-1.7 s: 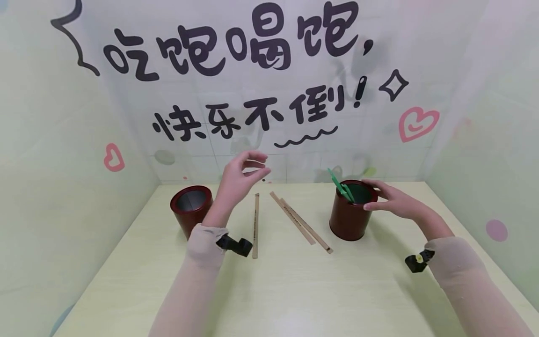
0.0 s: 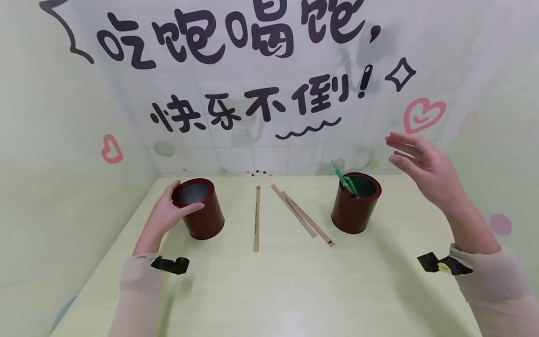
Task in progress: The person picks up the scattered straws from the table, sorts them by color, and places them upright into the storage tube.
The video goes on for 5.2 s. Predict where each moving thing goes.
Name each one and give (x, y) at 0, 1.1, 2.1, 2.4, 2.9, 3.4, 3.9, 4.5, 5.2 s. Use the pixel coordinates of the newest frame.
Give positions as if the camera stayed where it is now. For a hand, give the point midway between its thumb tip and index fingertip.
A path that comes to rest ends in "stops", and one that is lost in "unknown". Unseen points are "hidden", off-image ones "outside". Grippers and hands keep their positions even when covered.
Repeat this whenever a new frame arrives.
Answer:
dark red storage tube: (200, 210) (218, 214) (222, 215) stops
brown paper-wrapped straw: (308, 219) (308, 219) (307, 218) (307, 217) (315, 201) (303, 185) (292, 184) (258, 177) (233, 200)
left hand: (183, 191) (203, 197) (206, 197) stops
right hand: (380, 148) (326, 215) (324, 241) (324, 241) (326, 229) (319, 201) (303, 186) (281, 178) (241, 186)

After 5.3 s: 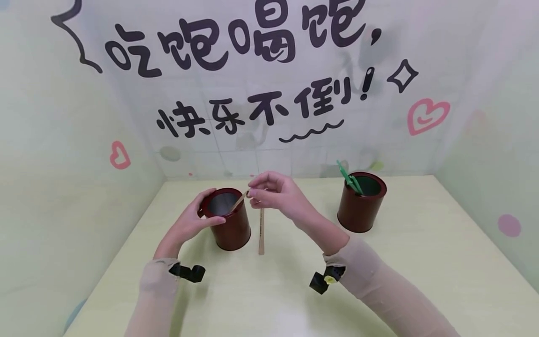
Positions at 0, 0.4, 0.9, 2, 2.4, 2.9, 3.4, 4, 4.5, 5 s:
brown paper-wrapped straw: (299, 213) (299, 213) (299, 213) (293, 213) (289, 213) (287, 212) (285, 200) (268, 177) (250, 193) (246, 187)
right hand: (243, 190) (266, 193) (297, 195) (305, 235) (305, 234) (306, 220) (304, 197) (297, 178) (278, 181) (269, 175)

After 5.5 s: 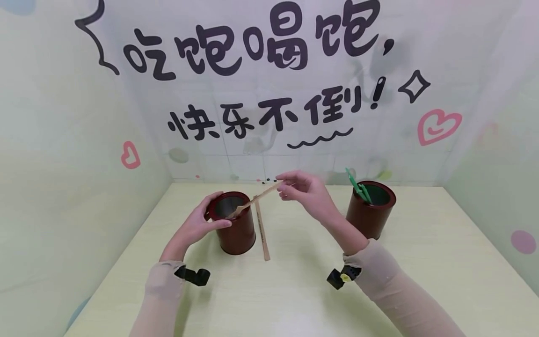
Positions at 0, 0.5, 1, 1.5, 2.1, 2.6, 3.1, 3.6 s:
brown paper-wrapped straw: (256, 198) (238, 204) stops
brown paper-wrapped straw: (261, 227) (261, 227) (261, 227) (261, 226) (256, 228) (255, 222) (264, 200) (270, 177)
right hand: (271, 184) (262, 209) (262, 225) (260, 248) (261, 253) (266, 232) (288, 188) (295, 161)

